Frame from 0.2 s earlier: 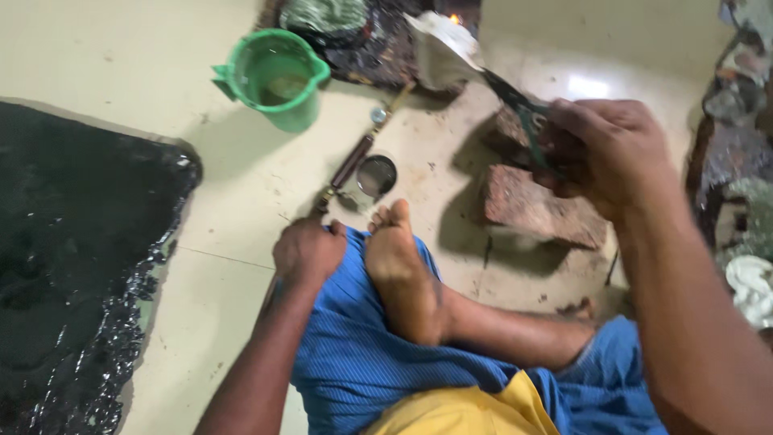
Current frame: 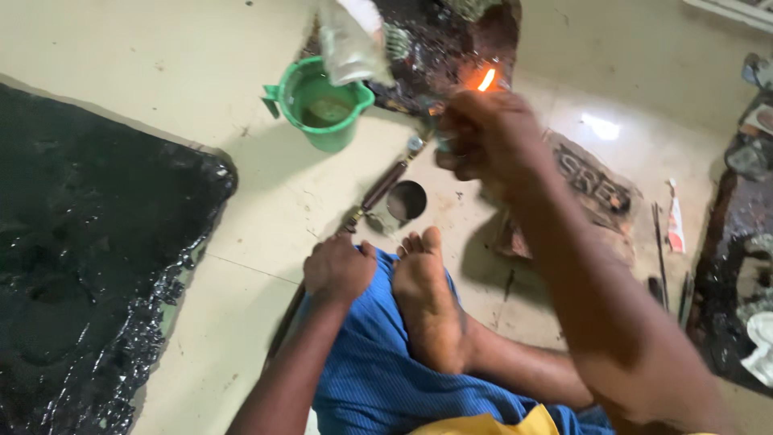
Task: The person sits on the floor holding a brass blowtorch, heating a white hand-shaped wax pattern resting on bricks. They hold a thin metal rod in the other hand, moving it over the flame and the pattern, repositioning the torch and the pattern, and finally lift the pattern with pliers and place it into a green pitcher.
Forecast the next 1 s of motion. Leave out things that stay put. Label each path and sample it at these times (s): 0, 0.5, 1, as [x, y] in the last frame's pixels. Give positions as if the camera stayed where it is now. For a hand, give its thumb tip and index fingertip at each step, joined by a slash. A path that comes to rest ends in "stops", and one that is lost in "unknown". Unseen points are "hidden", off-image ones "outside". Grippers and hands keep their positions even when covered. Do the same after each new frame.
white hand-shaped wax pattern: [353, 40] [301, 89] [307, 70]
green-handled pliers: [430, 111] [349, 118] [357, 104]
right hand: [453, 93]/[458, 122] [356, 97]/[355, 113] [367, 85]/[367, 108]

